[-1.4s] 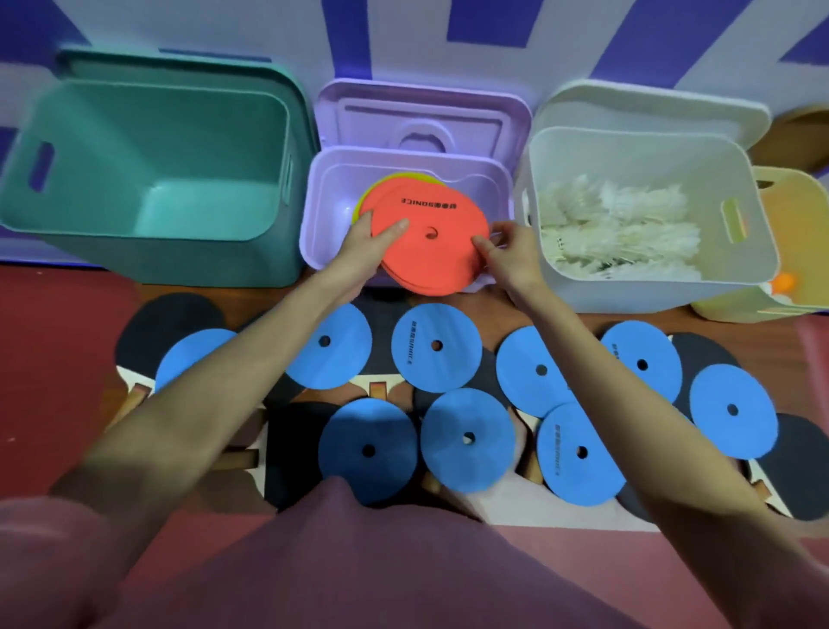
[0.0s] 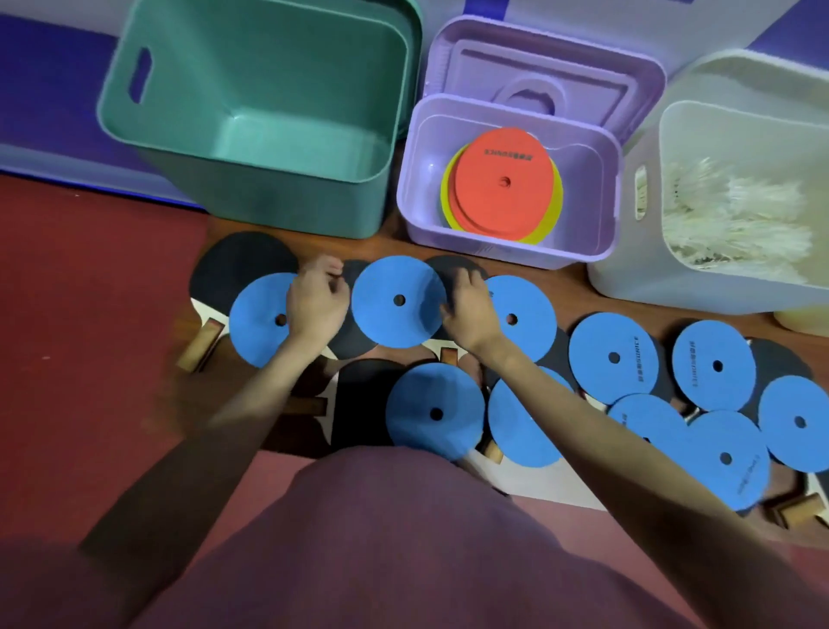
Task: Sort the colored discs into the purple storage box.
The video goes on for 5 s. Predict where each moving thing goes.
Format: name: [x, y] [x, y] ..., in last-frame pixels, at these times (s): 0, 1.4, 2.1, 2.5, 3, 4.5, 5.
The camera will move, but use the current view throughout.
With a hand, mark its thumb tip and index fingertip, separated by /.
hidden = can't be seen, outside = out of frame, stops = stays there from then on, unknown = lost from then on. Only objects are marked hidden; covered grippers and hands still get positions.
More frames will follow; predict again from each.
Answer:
blue disc: [273, 319] [333, 308] hidden hidden hidden hidden hidden
blue disc: [399, 301] [399, 314] [387, 337] [366, 328] [389, 329] hidden hidden
blue disc: [437, 412] [437, 412] [437, 412] [435, 409] [468, 317] [435, 292] hidden
blue disc: [514, 319] [514, 319] [514, 319] [514, 319] [514, 319] [537, 313] [471, 335]
left hand: [336, 280]/[339, 268] [334, 294]/[340, 291] [369, 327]/[361, 312] [351, 319]/[345, 304] [371, 274]/[390, 287] [421, 267]/[423, 259] [456, 293]/[463, 296]
right hand: [443, 301]/[447, 279] [445, 321]/[441, 327] [463, 392]/[479, 379] [467, 385]/[467, 377] [521, 316]/[526, 320] [589, 318]/[591, 319] [523, 349]/[526, 353]

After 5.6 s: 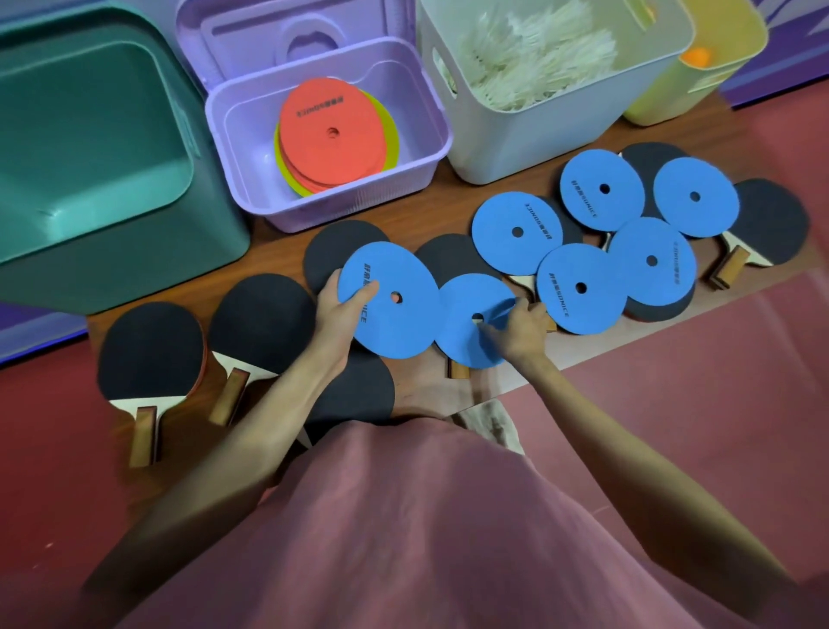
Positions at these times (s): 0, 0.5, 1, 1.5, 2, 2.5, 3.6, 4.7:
blue disc: [391, 300] [379, 295] [352, 289] hidden hidden hidden hidden hidden
blue disc: [477, 319] [475, 317] [410, 229] [366, 228] [349, 142] [329, 129] [334, 135] [334, 135]
blue disc: [517, 232] [517, 232] [517, 232] [517, 232] [517, 232] [517, 232] [517, 232] [535, 248]
blue disc: [580, 288] [580, 288] [580, 288] [580, 288] [580, 288] [580, 288] [580, 288] [607, 203]
left hand: [377, 281]/[370, 267] [364, 278]/[356, 269] [326, 235]/[338, 233] [348, 222]/[332, 205] [322, 119]/[312, 118] [296, 132]/[285, 124] [496, 231]/[476, 210] [536, 214]/[533, 204]
right hand: [477, 322]/[519, 306] [514, 300]/[521, 290] [459, 218]/[460, 196] [405, 199]/[397, 179] [393, 123]/[390, 122] [376, 112]/[379, 111] [593, 274]/[591, 237] [650, 194]/[659, 187]

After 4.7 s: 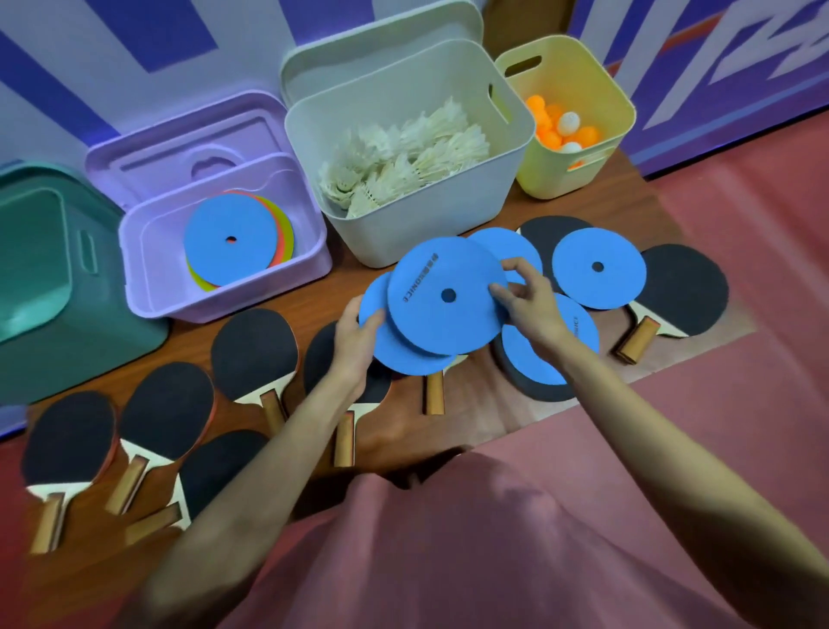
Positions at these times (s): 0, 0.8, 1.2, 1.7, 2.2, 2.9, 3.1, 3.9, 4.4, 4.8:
blue disc: [448, 296] [458, 320] [471, 324] [444, 329] [398, 293] hidden hidden hidden hidden hidden
blue disc: [551, 340] [543, 336] [549, 336] [545, 326] [447, 313] [421, 295] [417, 293] [405, 290] [409, 295] hidden
blue disc: [509, 253] [509, 253] [509, 253] [509, 253] [509, 253] [496, 266] [496, 267] [494, 268] [459, 271] [461, 286]
left hand: [386, 308]/[385, 297] [442, 311]/[435, 286] [455, 314]/[448, 292] [420, 303]/[425, 293] [420, 298]/[414, 288] [405, 283]/[396, 269] [403, 280]/[395, 264] [392, 275]/[382, 262] [404, 247]/[410, 250] [454, 275]/[441, 258]
right hand: [494, 283]/[494, 279] [548, 329]/[582, 318] [558, 352]/[594, 338] [591, 304]/[589, 305] [493, 309]/[486, 310] [511, 267]/[546, 260] [510, 267]/[551, 255] [524, 259]/[545, 237] [494, 263]/[490, 245] [525, 282]/[532, 276]

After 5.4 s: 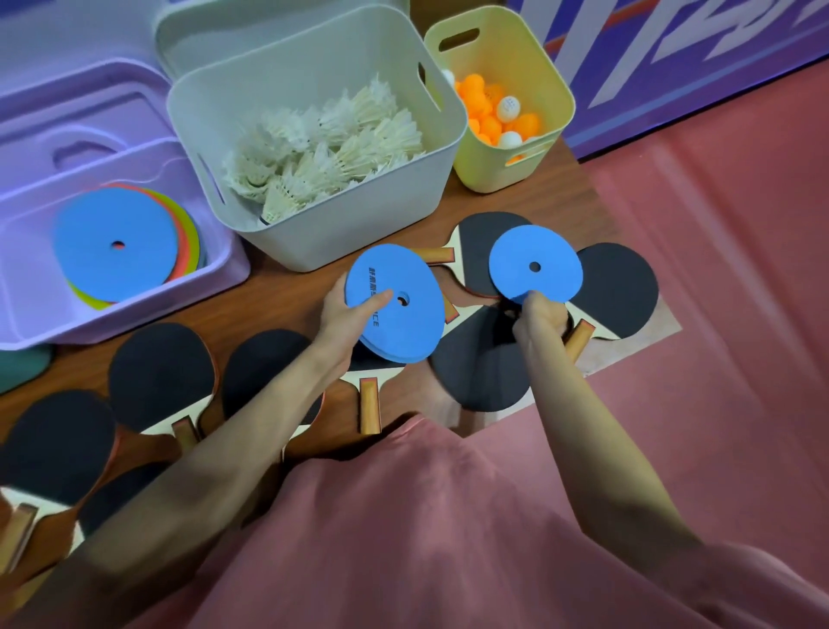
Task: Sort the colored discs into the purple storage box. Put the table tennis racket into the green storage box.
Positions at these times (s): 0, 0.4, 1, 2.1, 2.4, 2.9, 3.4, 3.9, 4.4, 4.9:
blue disc: [398, 301] [335, 318] hidden hidden hidden hidden hidden hidden hidden hidden
blue disc: [535, 266] [437, 265] [239, 365] [123, 230] [113, 236] stops
black table tennis racket: [56, 449] [56, 449] [56, 449] [56, 449] [56, 449] [56, 449] [56, 449] [19, 468] outside outside
black table tennis racket: [162, 379] [162, 379] [162, 379] [162, 379] [162, 379] [162, 379] [162, 379] [149, 378] outside outside
left hand: [393, 295]/[377, 271] [303, 297]/[308, 289] [191, 369]/[185, 353] [38, 234]/[42, 264] [13, 245]/[18, 257] [2, 452]/outside [40, 526]/[2, 521] outside outside outside
right hand: [526, 299]/[528, 295] [458, 302]/[468, 291] [272, 361]/[276, 350] [144, 211]/[167, 223] [123, 230]/[138, 213] [133, 385]/[139, 368] [170, 465]/[202, 424] [143, 449]/[180, 444] outside outside

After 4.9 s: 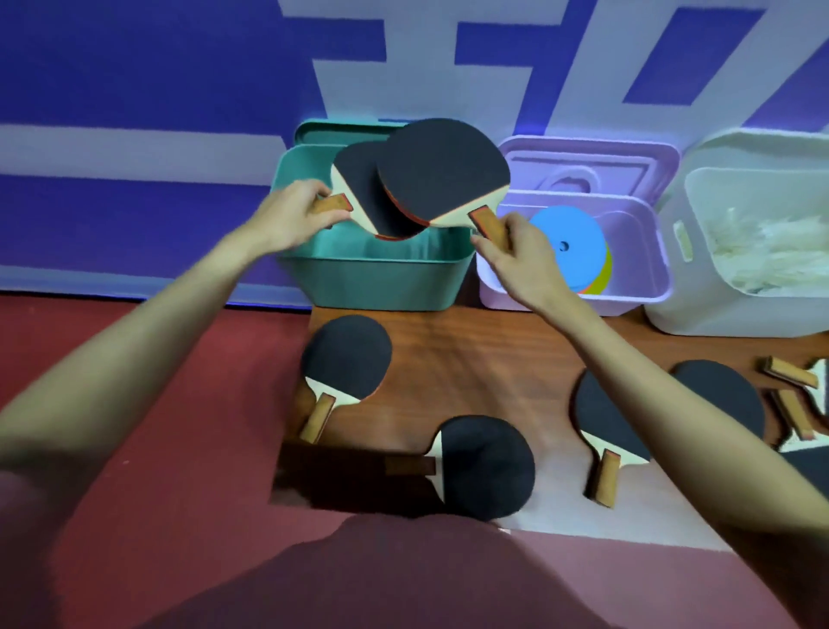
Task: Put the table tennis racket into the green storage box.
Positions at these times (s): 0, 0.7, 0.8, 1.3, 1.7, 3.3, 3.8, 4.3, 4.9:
black table tennis racket: [345, 362] [345, 362] [345, 362] [345, 362] [345, 362] [347, 354] [358, 357] [382, 289] [384, 208]
black table tennis racket: [372, 192] [386, 246] [382, 248] [371, 260] hidden hidden hidden hidden hidden
black table tennis racket: [443, 174] [404, 188] [391, 193] [370, 227] [369, 238] stops
black table tennis racket: [482, 466] [482, 466] [482, 466] [482, 466] [482, 466] [480, 459] [486, 441] [514, 302] [490, 158]
left hand: [351, 210]/[333, 206] [345, 254]/[348, 244] [330, 261]/[336, 254] [323, 243]/[318, 243] [320, 238]/[321, 233] [330, 412]/[321, 411] [314, 408]/[304, 409] [322, 345]/[305, 343] [366, 219]/[342, 228]
right hand: [477, 234]/[500, 244] [426, 224]/[448, 232] [413, 225]/[435, 232] [389, 246]/[407, 245] [397, 247]/[406, 251] [399, 441]/[399, 448] [431, 435]/[422, 430] [451, 352]/[451, 376] [490, 230]/[509, 246]

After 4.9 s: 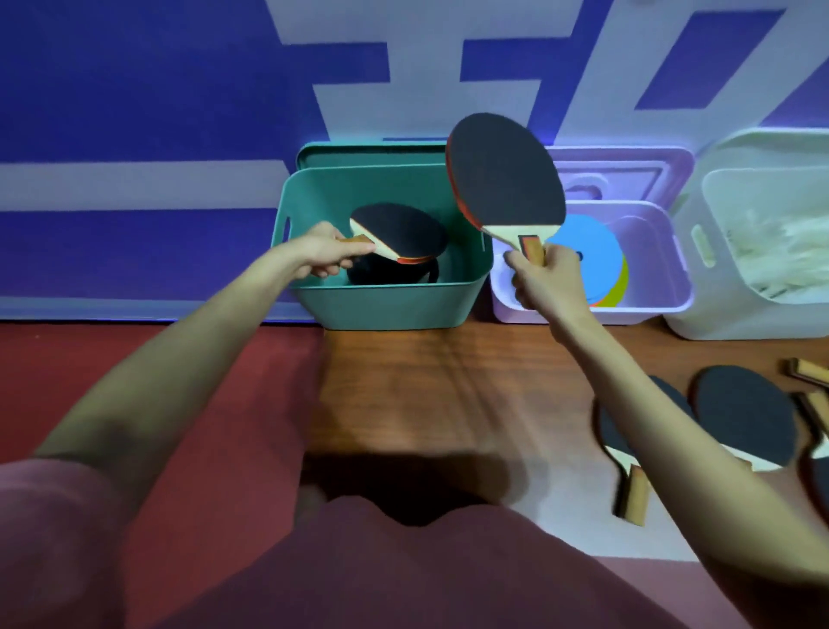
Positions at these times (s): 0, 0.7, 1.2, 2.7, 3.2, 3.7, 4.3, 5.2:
black table tennis racket: [396, 233] [402, 266] [388, 278] hidden hidden hidden hidden hidden
black table tennis racket: [505, 179] [424, 200] [393, 242] [410, 261] stops
black table tennis racket: [628, 428] [628, 428] [628, 428] [628, 428] [635, 422] [642, 415] [601, 336] [395, 237]
black table tennis racket: [744, 415] [744, 415] [744, 415] [744, 415] [735, 413] [745, 407] [718, 278] [463, 168]
left hand: [378, 246]/[354, 257] [365, 289]/[344, 284] [349, 264]/[332, 268] [610, 447]/[605, 447] unknown
right hand: [510, 254]/[532, 271] [454, 246]/[475, 249] [419, 268]/[426, 269] [714, 483]/[733, 476] [729, 484]/[764, 482] [742, 447]/[737, 455] [712, 384]/[740, 405] [484, 243]/[508, 247]

